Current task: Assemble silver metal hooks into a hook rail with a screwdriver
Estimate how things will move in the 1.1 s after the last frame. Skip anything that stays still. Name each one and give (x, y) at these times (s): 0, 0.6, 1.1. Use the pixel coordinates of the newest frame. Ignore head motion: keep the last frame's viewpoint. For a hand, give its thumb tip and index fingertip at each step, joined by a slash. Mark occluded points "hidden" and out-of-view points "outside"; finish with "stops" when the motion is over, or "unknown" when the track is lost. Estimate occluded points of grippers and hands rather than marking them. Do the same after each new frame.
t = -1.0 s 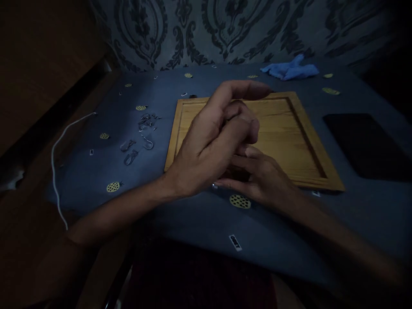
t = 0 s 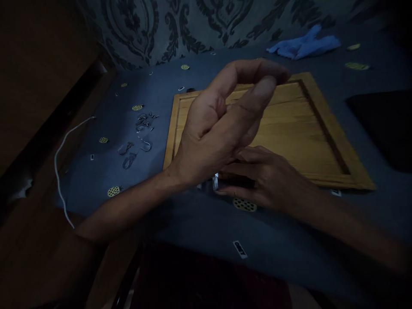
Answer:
right hand: (217, 190)/(214, 174) (231, 169)/(224, 152) (236, 159)/(236, 149)

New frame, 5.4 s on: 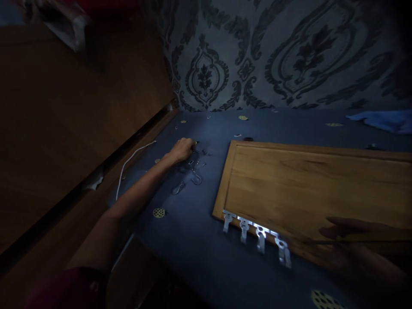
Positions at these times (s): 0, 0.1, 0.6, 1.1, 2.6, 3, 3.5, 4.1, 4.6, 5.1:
yellow and black screwdriver: hidden hidden hidden (390, 243) (376, 244) (381, 244) (405, 246) outside outside outside

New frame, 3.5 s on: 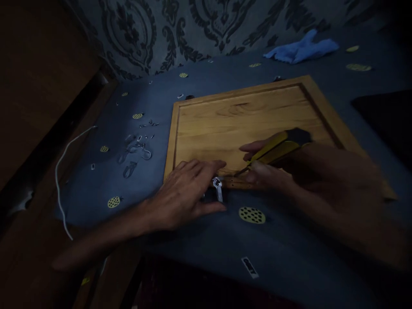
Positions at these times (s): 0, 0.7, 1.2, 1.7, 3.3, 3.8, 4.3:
yellow and black screwdriver: (276, 149) (286, 147) (282, 155) (277, 164) (261, 157) (276, 151) (252, 156)
right hand: (251, 165)/(245, 165) (251, 155)/(244, 149) unknown

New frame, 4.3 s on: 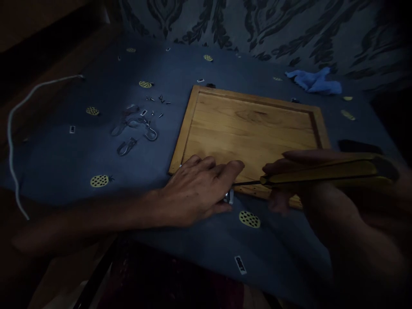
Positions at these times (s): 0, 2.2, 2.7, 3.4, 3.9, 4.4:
yellow and black screwdriver: (322, 173) hidden hidden (318, 174) (315, 173) (334, 163)

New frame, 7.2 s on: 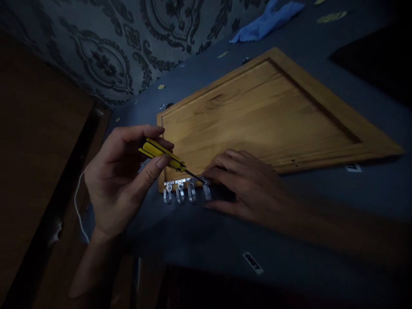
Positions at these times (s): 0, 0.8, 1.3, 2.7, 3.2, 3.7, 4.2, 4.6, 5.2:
left hand: (174, 160)/(164, 129) (197, 163)/(176, 116) (187, 155)/(174, 128) (189, 168)/(166, 136) (190, 166)/(177, 135) (184, 167)/(169, 139) (184, 163)/(163, 133) (179, 160)/(165, 130) (166, 157)/(153, 129)

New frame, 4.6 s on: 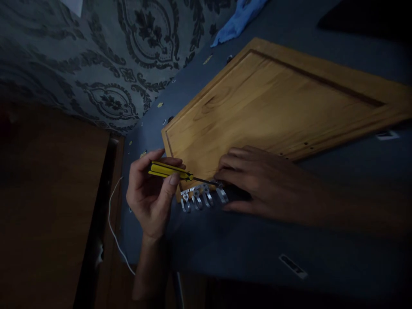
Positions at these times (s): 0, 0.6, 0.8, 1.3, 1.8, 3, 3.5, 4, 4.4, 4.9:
yellow and black screwdriver: (177, 173) (167, 176) (170, 177) (176, 178) (177, 174) (179, 175) (166, 177) (175, 177) stops
left hand: (181, 172)/(163, 150) (169, 172)/(152, 152) (175, 173)/(159, 154) (179, 176)/(166, 153) (182, 175)/(160, 152) (189, 176)/(168, 152) (179, 174)/(154, 152) (190, 176)/(167, 154) (191, 175)/(169, 154) (193, 175)/(170, 156)

